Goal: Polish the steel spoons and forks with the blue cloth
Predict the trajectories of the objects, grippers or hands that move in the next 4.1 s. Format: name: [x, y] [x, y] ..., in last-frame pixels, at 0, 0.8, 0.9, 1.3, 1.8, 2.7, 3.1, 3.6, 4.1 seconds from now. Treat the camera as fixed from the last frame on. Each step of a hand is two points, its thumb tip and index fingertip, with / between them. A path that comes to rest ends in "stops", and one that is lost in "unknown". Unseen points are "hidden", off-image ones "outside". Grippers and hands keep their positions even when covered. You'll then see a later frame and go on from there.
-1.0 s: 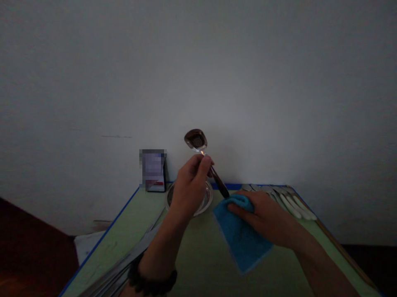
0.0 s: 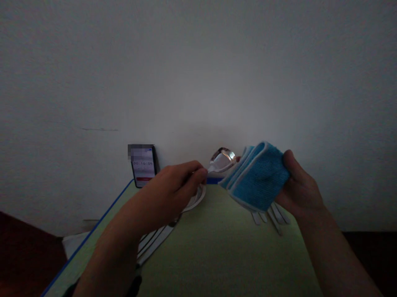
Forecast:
steel spoon: [206, 172] [211, 212] [210, 213] [211, 213] [210, 211] [207, 199] [215, 182] [216, 197] [213, 195]
blue cloth: [256, 177] [248, 226] [247, 225] [236, 233] [237, 233] [233, 223] [236, 196] [251, 233] [240, 223]
left hand: [208, 174]/[206, 187] [214, 213]/[205, 225] [212, 214]/[203, 226] [220, 213]/[209, 222] [218, 219]/[212, 220] [209, 201]/[205, 209] [217, 187]/[209, 198] [217, 198]/[205, 210] [216, 196]/[204, 210]
right hand: [281, 149]/[252, 156] [235, 211]/[260, 222] [237, 205]/[258, 219] [222, 213]/[227, 217] [222, 212]/[222, 209] [224, 200]/[232, 207] [238, 170]/[242, 186] [244, 210]/[234, 205] [226, 192]/[235, 202]

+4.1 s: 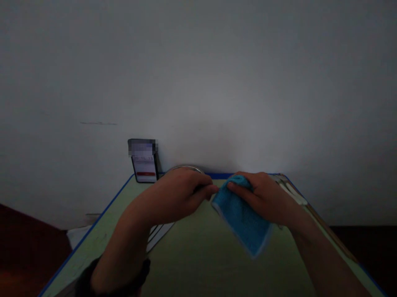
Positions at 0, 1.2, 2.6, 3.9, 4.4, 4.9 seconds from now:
steel spoon: [215, 188] [208, 178] [214, 189] [211, 192] [207, 186] [212, 189]
blue cloth: [242, 216] [234, 202] [240, 203] [251, 228] [239, 215] [245, 217]
left hand: [218, 189]/[206, 203] [206, 181]/[203, 189] [213, 193]/[205, 204] [210, 192]/[203, 201] [212, 190]/[211, 198] [212, 189]/[207, 197]
right hand: [228, 185]/[236, 195] [234, 181]/[232, 191] [242, 209]/[226, 180] [240, 209]/[227, 189] [233, 178]/[239, 191] [234, 201]/[227, 182]

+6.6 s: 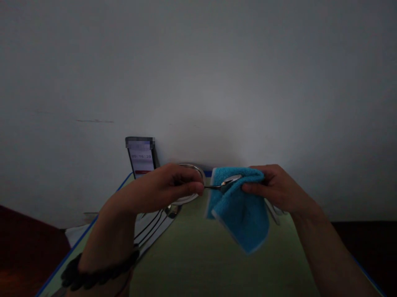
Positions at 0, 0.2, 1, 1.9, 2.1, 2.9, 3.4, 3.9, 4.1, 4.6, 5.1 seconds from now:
steel spoon: [207, 187] [203, 189] [197, 185] [206, 190] [205, 189] [211, 166] [221, 190] [215, 168] [217, 169] [223, 173] [229, 180]
blue cloth: [240, 207] [229, 214] [221, 207] [239, 193] [239, 197] [234, 183] [229, 182] [227, 188] [228, 195] [243, 213] [244, 203]
left hand: [205, 190]/[199, 201] [208, 195]/[201, 206] [206, 192]/[209, 202] [199, 186]/[194, 200] [201, 187]/[195, 198] [206, 172]/[204, 179] [211, 186]/[201, 207] [210, 163]/[204, 173] [208, 158]/[204, 169] [221, 169]/[215, 183] [229, 171]/[218, 188]
right hand: [241, 190]/[232, 186] [225, 191]/[231, 197] [222, 187]/[236, 195] [242, 193]/[237, 181] [243, 196]/[235, 176] [233, 166]/[231, 157] [226, 164]/[226, 169] [222, 167]/[219, 166] [220, 174]/[216, 168] [228, 185]/[223, 176] [233, 172]/[236, 187]

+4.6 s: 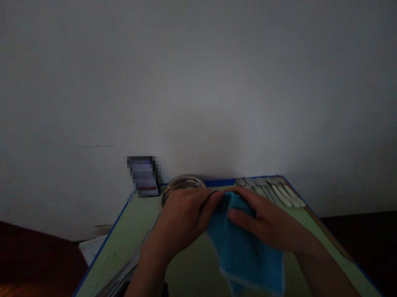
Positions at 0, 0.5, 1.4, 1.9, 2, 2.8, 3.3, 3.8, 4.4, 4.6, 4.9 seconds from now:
steel spoon: [223, 200] [229, 208] [228, 203] [227, 201] [227, 202] [228, 205] [230, 201] [218, 195] [224, 221] [239, 229] [240, 226]
blue cloth: [244, 246] [239, 235] [249, 233] [248, 242] [251, 244] [255, 248] [266, 244] [263, 242] [220, 273] stops
left hand: [222, 198]/[217, 209] [229, 200]/[220, 215] [224, 192]/[219, 211] [224, 189]/[221, 205] [223, 189]/[220, 205] [224, 192]/[220, 206] [212, 188]/[210, 198] [196, 181]/[195, 188] [210, 193]/[211, 198] [223, 199]/[224, 204] [221, 205]/[226, 198]
right hand: [229, 216]/[224, 202] [233, 201]/[237, 211] [241, 195]/[245, 212] [230, 213]/[233, 216] [231, 208]/[240, 222] [232, 210]/[244, 222] [236, 207]/[246, 218] [241, 207]/[247, 217] [247, 211]/[232, 222] [245, 225]/[235, 237] [249, 238]/[252, 249]

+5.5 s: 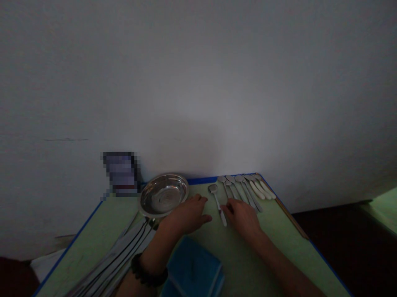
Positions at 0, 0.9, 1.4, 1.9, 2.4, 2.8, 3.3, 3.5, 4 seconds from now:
steel spoon: [218, 205] [225, 197] [226, 197] [226, 197] [228, 196] stops
left hand: [212, 217]/[209, 202] [231, 211]/[222, 185] [231, 210]/[223, 185] [231, 208]/[222, 184] [233, 208]/[224, 184] stops
right hand: [224, 205]/[226, 211] [236, 206]/[232, 196] [240, 206]/[232, 197] [242, 203]/[238, 192] [243, 202]/[242, 192] [241, 201]/[244, 191] stops

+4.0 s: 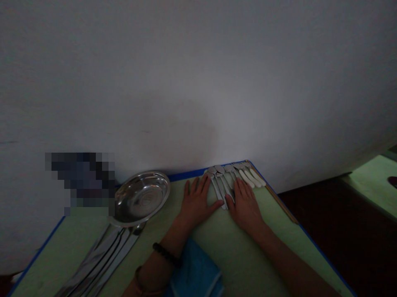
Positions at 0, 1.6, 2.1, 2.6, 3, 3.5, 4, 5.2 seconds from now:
blue cloth: [195, 271] [195, 271] [195, 271] [195, 271] [195, 271] [195, 271] [195, 271] [203, 199]
steel spoon: hidden hidden [70, 260] [70, 260] [84, 238] [78, 237] [33, 256] [71, 245]
bunch of steel knives: [99, 259] outside outside outside outside stops
left hand: [222, 202]/[211, 178] [101, 275]/[95, 241] unknown
right hand: [228, 195]/[234, 181] [155, 265]/[158, 231] [159, 257]/[157, 231] [158, 257]/[157, 231] [157, 257]/[156, 231] [157, 258]/[156, 231] [157, 257]/[156, 231] [188, 206]/[194, 201]

